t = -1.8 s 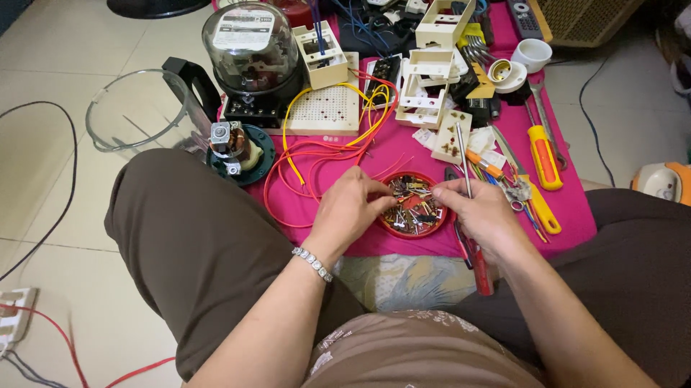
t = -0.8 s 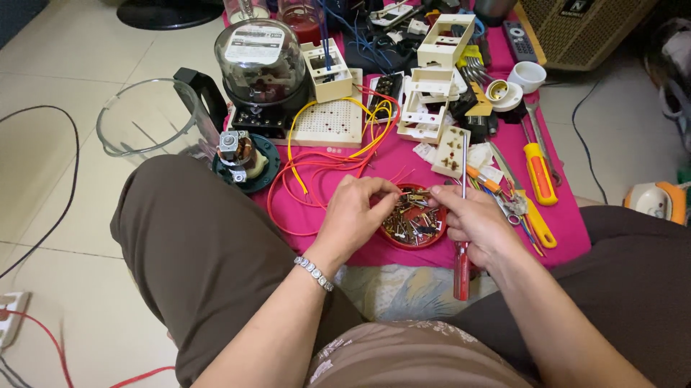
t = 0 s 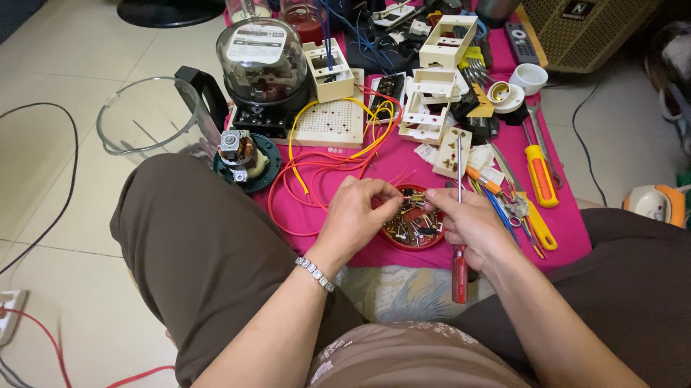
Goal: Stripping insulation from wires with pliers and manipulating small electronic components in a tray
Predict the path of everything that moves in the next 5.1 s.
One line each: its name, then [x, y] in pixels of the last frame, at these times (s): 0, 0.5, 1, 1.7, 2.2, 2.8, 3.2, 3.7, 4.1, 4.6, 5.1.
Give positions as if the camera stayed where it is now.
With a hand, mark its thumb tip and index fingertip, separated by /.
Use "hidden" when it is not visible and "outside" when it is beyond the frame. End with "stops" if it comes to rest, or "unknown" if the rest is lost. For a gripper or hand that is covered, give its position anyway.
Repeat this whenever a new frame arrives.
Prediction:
red-handled screwdriver: [459, 219] [459, 219] [458, 218] [454, 211] [451, 210] [446, 205] [446, 208] [450, 225] [446, 224] stops
short red wire: [384, 202] [384, 203] [384, 204] [382, 204] [382, 205] [381, 206] [363, 230] [365, 226] stops
small brass terminal connector: [422, 195] [421, 196] [418, 197] [411, 198] [409, 199] [407, 198] [392, 179] [377, 162] stops
left hand: [397, 204]/[396, 200] [399, 206]/[397, 201] [398, 208]/[398, 203] [396, 205]/[400, 198] [398, 208]/[402, 197] [401, 208]/[402, 198] [386, 190]/[384, 187] [372, 171]/[373, 169] stops
right hand: [434, 196]/[431, 202] [433, 198]/[430, 202] [430, 199]/[427, 200] [422, 197]/[421, 190] [420, 198]/[418, 192] [417, 203]/[412, 196] [425, 205]/[426, 177] [445, 224]/[429, 212] [443, 227]/[430, 219] [443, 222]/[432, 218] [443, 221]/[430, 218]

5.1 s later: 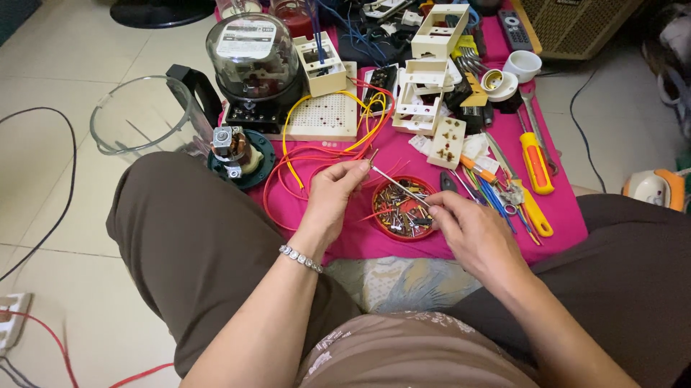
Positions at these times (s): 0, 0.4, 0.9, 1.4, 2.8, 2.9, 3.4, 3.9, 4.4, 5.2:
red-handled screwdriver: [438, 213] [438, 216] [438, 217] [437, 217] [438, 240] [436, 245] [437, 216] [438, 215] [436, 236] [438, 235]
right hand: [437, 211]/[425, 209] [434, 220]/[434, 222] [433, 220]/[432, 225] [431, 216]/[425, 224] [425, 213]/[409, 222] [422, 215]/[406, 222] [427, 218]/[420, 213] [430, 214]/[418, 207] [415, 213]/[401, 222] [418, 209]/[400, 216]

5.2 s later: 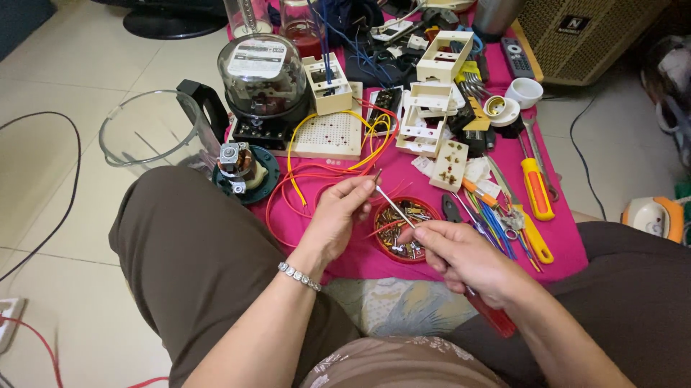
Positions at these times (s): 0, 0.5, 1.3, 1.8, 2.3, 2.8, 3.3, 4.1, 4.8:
red-handled screwdriver: [439, 257] [434, 258] [434, 203] [437, 207] [459, 233] [453, 226] [445, 225] [439, 214] [445, 221]
small brass terminal connector: [378, 175] [376, 174] [392, 200] [392, 196] [358, 173] [366, 175] [380, 183] [405, 198] hidden
left hand: [370, 181]/[376, 178] [367, 182]/[373, 178] [391, 207]/[393, 200] [388, 204]/[390, 199] [356, 187]/[355, 169] [363, 196]/[360, 169] [374, 215]/[376, 191] [388, 209]/[395, 199] [375, 198]/[383, 194]
right hand: [420, 231]/[401, 237] [411, 224]/[397, 248] [399, 199]/[404, 198] [404, 201]/[406, 196] [433, 231]/[432, 223] [431, 229]/[428, 223] [425, 227]/[421, 225] [410, 196]/[412, 195] [422, 222]/[422, 220]

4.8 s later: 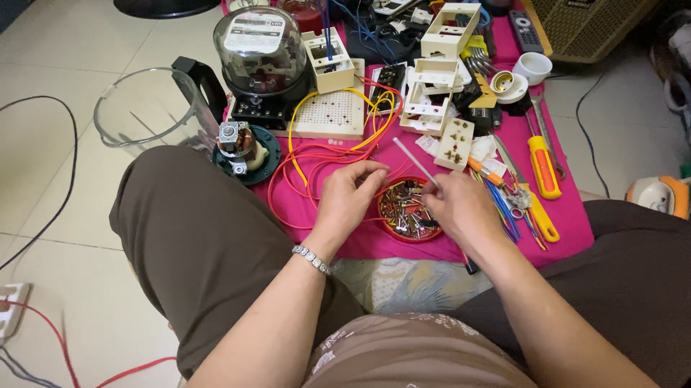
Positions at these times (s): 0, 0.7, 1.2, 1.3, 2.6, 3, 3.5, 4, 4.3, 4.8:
red-handled screwdriver: [450, 200] [447, 205] [425, 188] [424, 183] [434, 225] [435, 237] [434, 224] stops
small brass terminal connector: hidden hidden [391, 170] [386, 168] [373, 152] [377, 155] [374, 154] [378, 156] [381, 159] [384, 162]
left hand: [380, 177]/[388, 173] [381, 177]/[388, 171] [391, 179]/[393, 163] [386, 175]/[380, 163] [368, 161]/[365, 153] [373, 162]/[371, 154] [369, 161]/[366, 155] [373, 163]/[371, 156] [376, 167]/[374, 159] [379, 170]/[378, 161]
right hand: [427, 202]/[427, 200] [419, 201]/[430, 201] [393, 168]/[395, 173] [397, 168]/[396, 177] [430, 228]/[420, 212] [424, 223]/[408, 212] [422, 221]/[405, 208] [420, 221]/[421, 214] [419, 222]/[418, 218] [428, 208]/[419, 213]

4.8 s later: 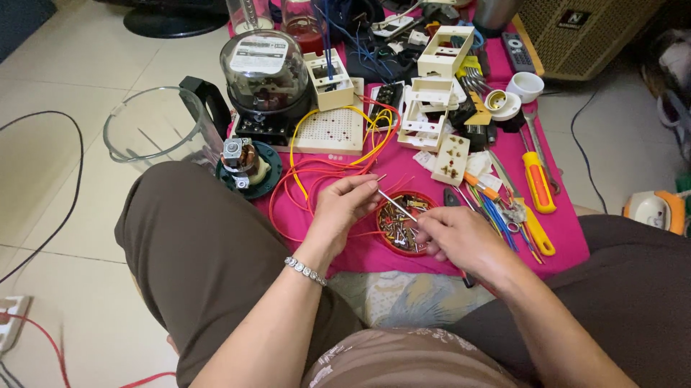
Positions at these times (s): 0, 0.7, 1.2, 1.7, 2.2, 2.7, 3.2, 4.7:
red-handled screwdriver: [435, 237] [435, 242] [438, 240] [441, 234] [457, 212] [450, 220] stops
short red wire: [355, 234] [355, 235] [355, 236] [355, 237] [365, 233] [373, 230] [373, 232] [378, 224]
small brass terminal connector: [381, 178] [385, 180] [389, 184] [388, 185] [396, 187] [401, 198] stops
left hand: [376, 185]/[375, 176] [379, 188]/[378, 180] [383, 192]/[382, 183] [383, 192]/[382, 184] [388, 194]/[383, 183] [398, 203]/[394, 194] stops
right hand: [423, 222]/[415, 227] [417, 227]/[412, 226] [424, 226]/[417, 228] [420, 226]/[417, 220] [425, 188]/[420, 186] [414, 202]/[411, 198] [415, 199]/[411, 197] [417, 199]/[415, 192]

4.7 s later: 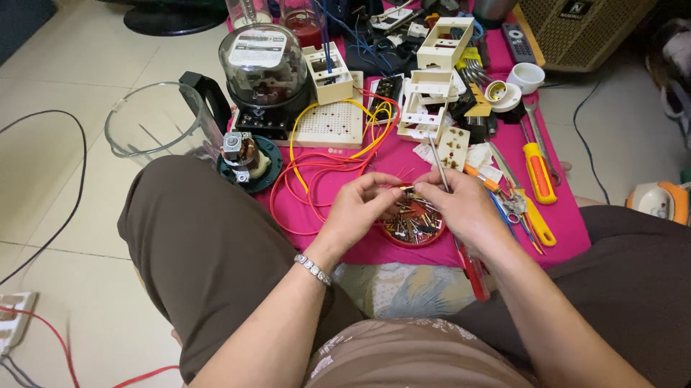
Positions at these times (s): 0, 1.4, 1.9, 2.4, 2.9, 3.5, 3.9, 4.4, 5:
red-handled screwdriver: [453, 216] [457, 224] [455, 224] [453, 222] [448, 213] [443, 206] [444, 203] [448, 205] [441, 230]
short red wire: [379, 217] [386, 200] [385, 202] [385, 203] [383, 203] [380, 201] [378, 200] [379, 190] [380, 187]
small brass terminal connector: [407, 189] [409, 196] [407, 197] [404, 199] [400, 199] [396, 195] [394, 192] [393, 183] [399, 178]
left hand: [397, 196]/[398, 184] [387, 209]/[388, 199] [386, 210]/[389, 201] [387, 212]/[389, 202] [387, 210]/[390, 201] [386, 204]/[389, 197] [383, 193]/[389, 193] [383, 193]/[384, 186] [388, 185]/[390, 178]
right hand: [418, 190]/[416, 184] [425, 197]/[421, 197] [422, 196]/[418, 197] [421, 199]/[418, 196] [413, 203]/[409, 195] [407, 200]/[403, 191] [408, 197]/[404, 188] [406, 176]/[406, 177] [393, 211]/[404, 219]

